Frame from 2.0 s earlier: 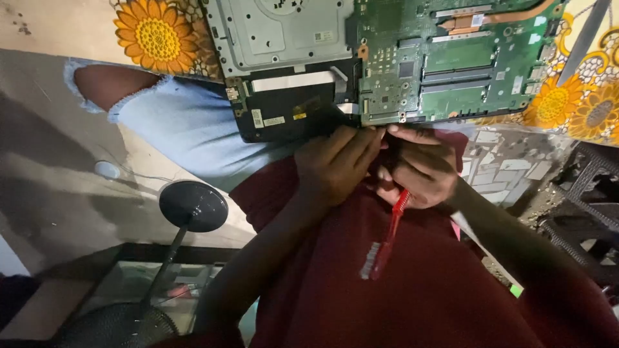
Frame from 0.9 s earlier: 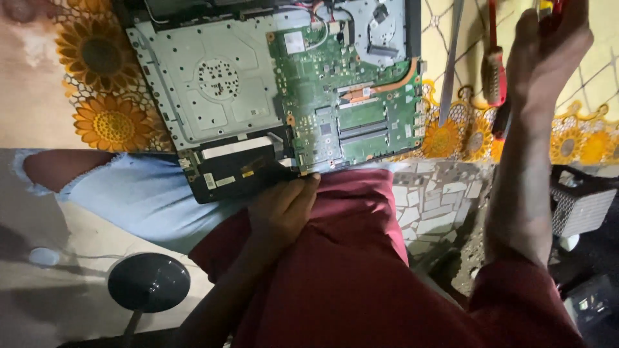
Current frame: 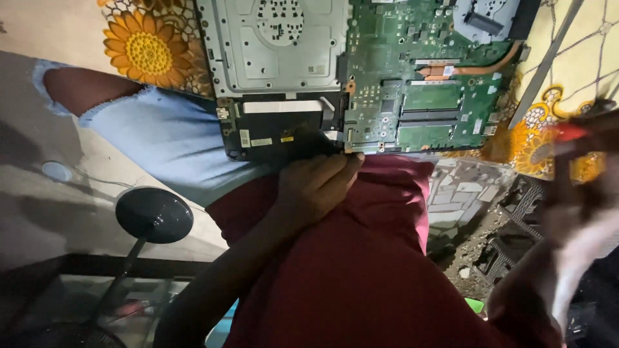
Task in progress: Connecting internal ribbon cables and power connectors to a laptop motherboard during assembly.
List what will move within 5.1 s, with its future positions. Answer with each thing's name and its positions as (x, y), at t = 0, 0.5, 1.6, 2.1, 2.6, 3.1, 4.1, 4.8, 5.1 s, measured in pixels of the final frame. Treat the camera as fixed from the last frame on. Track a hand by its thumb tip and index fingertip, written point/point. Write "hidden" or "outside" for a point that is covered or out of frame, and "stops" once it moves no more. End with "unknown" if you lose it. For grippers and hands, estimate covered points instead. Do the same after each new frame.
red screwdriver with beige grip: (573, 132) (439, 191) (421, 175) (423, 176) (424, 173) (425, 176) (424, 167) (428, 168) (441, 175)
left hand: (351, 161)/(357, 153) (355, 172)/(361, 155) (352, 173)/(357, 159) (354, 173)/(360, 158) (354, 175)/(359, 160) (355, 177)/(360, 160) (355, 161)/(358, 161) (355, 161)/(360, 145) (362, 176)/(369, 153)
right hand: (558, 148)/(558, 142) (437, 190)/(404, 166) (425, 177)/(419, 170) (428, 181)/(420, 170) (430, 177)/(424, 167) (428, 179)/(420, 168) (427, 173)/(417, 161) (426, 180)/(418, 169) (438, 181)/(433, 172)

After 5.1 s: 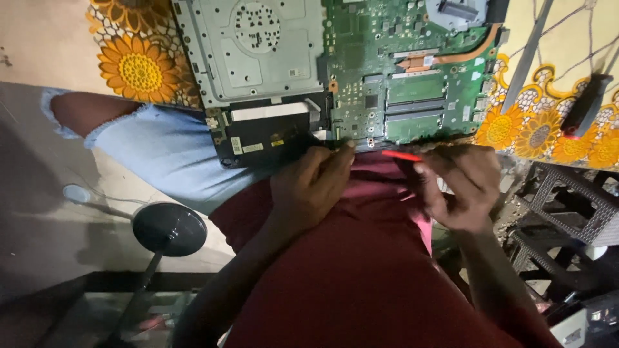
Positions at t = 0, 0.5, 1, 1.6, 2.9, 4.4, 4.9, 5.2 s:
red screwdriver with beige grip: (418, 159) outside outside (549, 55) stops
thin white ribbon cable: (366, 151) (366, 151) (365, 149) (347, 153) hidden (359, 145) stops
left hand: (348, 169)/(352, 146) (348, 156)/(337, 161) (347, 149)/(344, 144) (330, 132)/(335, 125) (346, 139)/(350, 150) (356, 149)/(347, 148) (354, 141)/(347, 147) (351, 150)/(348, 145)
right hand: (425, 168)/(420, 160) (567, 29)/outside outside (358, 158)/(357, 150) (364, 169)/(365, 161) (366, 148)/(378, 145) (362, 144)/(374, 142) (361, 148)/(370, 140)

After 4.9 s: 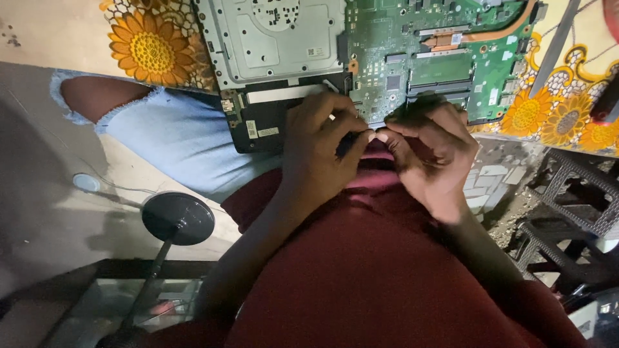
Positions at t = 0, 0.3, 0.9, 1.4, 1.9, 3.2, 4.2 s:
thin white ribbon cable: (376, 127) (375, 128) (374, 129) (376, 130) (378, 132) (384, 142) (378, 142)
left hand: (372, 125)/(365, 131) (368, 135)/(365, 129) (364, 140)/(362, 141) (367, 142)/(363, 141) (370, 140)/(364, 139) (371, 147)/(370, 142) (362, 146)/(367, 143)
right hand: (379, 128)/(392, 126) (378, 132)/(388, 124) (386, 136)/(381, 139) (386, 139)/(379, 137) (385, 138)/(379, 136) (394, 145)/(401, 129) (393, 143)/(389, 143)

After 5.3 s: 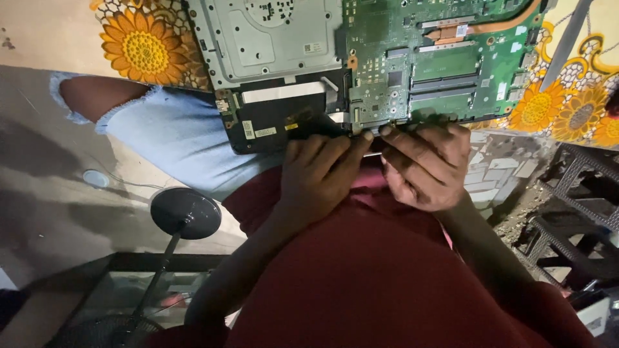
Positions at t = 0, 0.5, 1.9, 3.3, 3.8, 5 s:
right hand: (392, 157)/(381, 151) (392, 161)/(379, 151) (391, 161)/(384, 149) (383, 147)/(398, 146) (385, 138)/(383, 132) (386, 130)/(378, 131)

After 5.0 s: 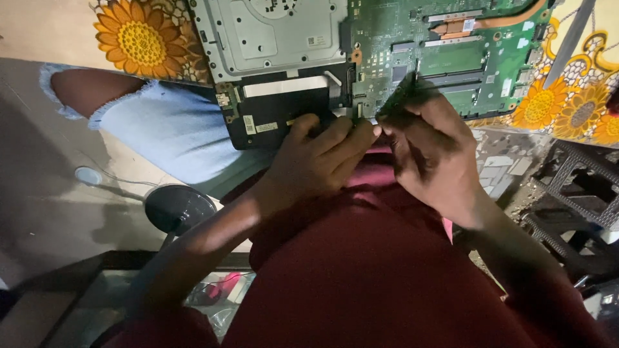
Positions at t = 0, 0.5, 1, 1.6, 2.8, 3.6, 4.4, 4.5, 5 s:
left hand: (367, 144)/(373, 129) (361, 142)/(377, 124) (365, 140)/(373, 126) (366, 129)/(368, 120) (360, 128)/(358, 120) (363, 136)/(367, 112) (370, 127)/(370, 120) (369, 126)/(371, 119) (372, 130)/(371, 118)
right hand: (392, 124)/(383, 124) (396, 129)/(384, 124) (389, 126)/(388, 111) (396, 138)/(397, 120) (390, 97)/(388, 107) (392, 132)/(411, 132) (385, 127)/(397, 122) (386, 128)/(392, 120) (400, 140)/(410, 117)

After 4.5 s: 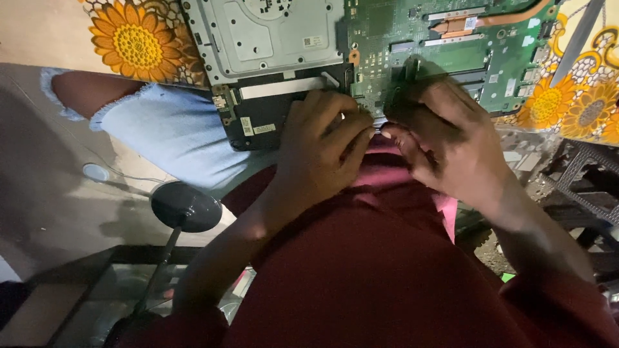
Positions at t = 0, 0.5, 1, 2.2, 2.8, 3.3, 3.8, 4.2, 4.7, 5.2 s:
right hand: (387, 130)/(394, 122) (402, 142)/(413, 119) (418, 126)/(416, 124) (409, 129)/(412, 125) (404, 134)/(408, 133) (405, 133)/(405, 123) (403, 135)/(408, 129) stops

